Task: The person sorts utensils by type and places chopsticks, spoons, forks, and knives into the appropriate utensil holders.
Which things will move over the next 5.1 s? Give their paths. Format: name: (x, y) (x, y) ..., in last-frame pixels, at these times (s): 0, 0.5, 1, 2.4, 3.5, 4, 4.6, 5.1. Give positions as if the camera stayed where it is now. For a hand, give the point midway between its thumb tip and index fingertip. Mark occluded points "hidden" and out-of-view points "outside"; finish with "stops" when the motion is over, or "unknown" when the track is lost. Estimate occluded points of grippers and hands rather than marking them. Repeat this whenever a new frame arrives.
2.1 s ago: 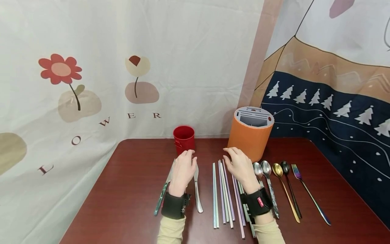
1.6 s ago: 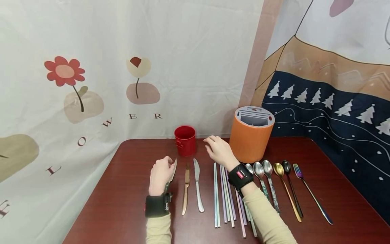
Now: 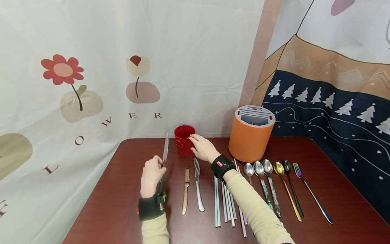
green-handled knife: (163, 164) (163, 126) (174, 117) (177, 133) (181, 129) stops
left hand: (163, 167) (166, 131) (175, 120) (177, 135) (180, 151) (183, 167) (185, 180) (190, 184)

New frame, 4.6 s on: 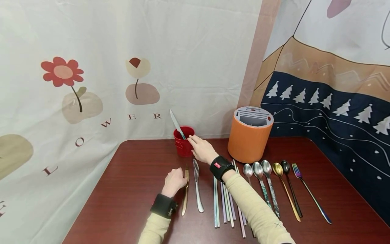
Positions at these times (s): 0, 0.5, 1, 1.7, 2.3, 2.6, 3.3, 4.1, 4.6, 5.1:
gold knife: (186, 187) (186, 188) (185, 189) (182, 184) (176, 164) (173, 143) (166, 118) (173, 127) (176, 132) (176, 131)
left hand: (184, 180) (189, 185) (189, 185) (182, 179) (175, 161) (172, 144) (166, 118) (173, 128) (177, 134) (176, 134)

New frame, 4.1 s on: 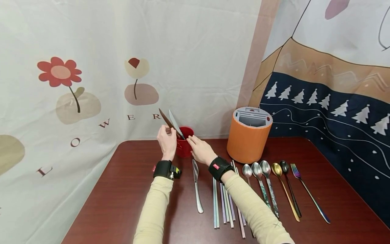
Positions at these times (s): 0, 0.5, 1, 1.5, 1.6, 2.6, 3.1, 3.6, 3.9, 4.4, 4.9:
silver knife: (196, 186) (196, 186) (196, 186) (196, 186) (196, 186) (196, 186) (196, 186) (197, 186) (196, 187) (193, 188) (186, 179)
left hand: (172, 129) (176, 135) (175, 135) (175, 140) (176, 142) (191, 166) (195, 177) (197, 182) (198, 185) (196, 184) (189, 174)

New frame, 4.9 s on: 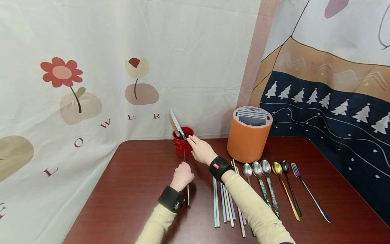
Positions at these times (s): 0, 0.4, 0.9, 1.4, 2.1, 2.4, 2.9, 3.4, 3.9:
silver knife: (186, 178) (179, 157) (173, 128) (173, 128) (173, 134) stops
left hand: (189, 173) (179, 150) (175, 126) (174, 127) (173, 134) (173, 134) (174, 137) (174, 142) (188, 143)
right hand: (190, 145) (190, 145) (190, 145) (191, 145) (190, 145) (190, 145) (191, 145) (205, 153) (219, 165)

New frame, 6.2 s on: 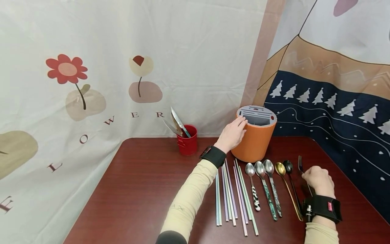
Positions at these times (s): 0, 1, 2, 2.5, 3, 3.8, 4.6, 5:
iridescent fork: (308, 184) (325, 119) (273, 118) (269, 122) hidden hidden hidden hidden
right hand: (308, 176) (332, 116) (279, 117) (274, 120) (277, 122) (286, 141) (296, 171) (294, 182)

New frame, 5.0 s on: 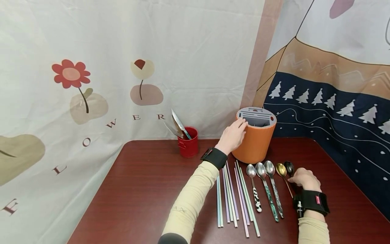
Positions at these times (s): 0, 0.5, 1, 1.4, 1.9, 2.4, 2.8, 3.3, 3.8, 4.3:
black spoon: (296, 188) (296, 188) (296, 185) (297, 173) (299, 151) (321, 121) (292, 108) (274, 117) (263, 124) (256, 123)
right hand: (295, 182) (296, 184) (298, 180) (300, 164) (307, 144) (327, 119) (298, 107) (282, 116) (276, 120) (282, 129)

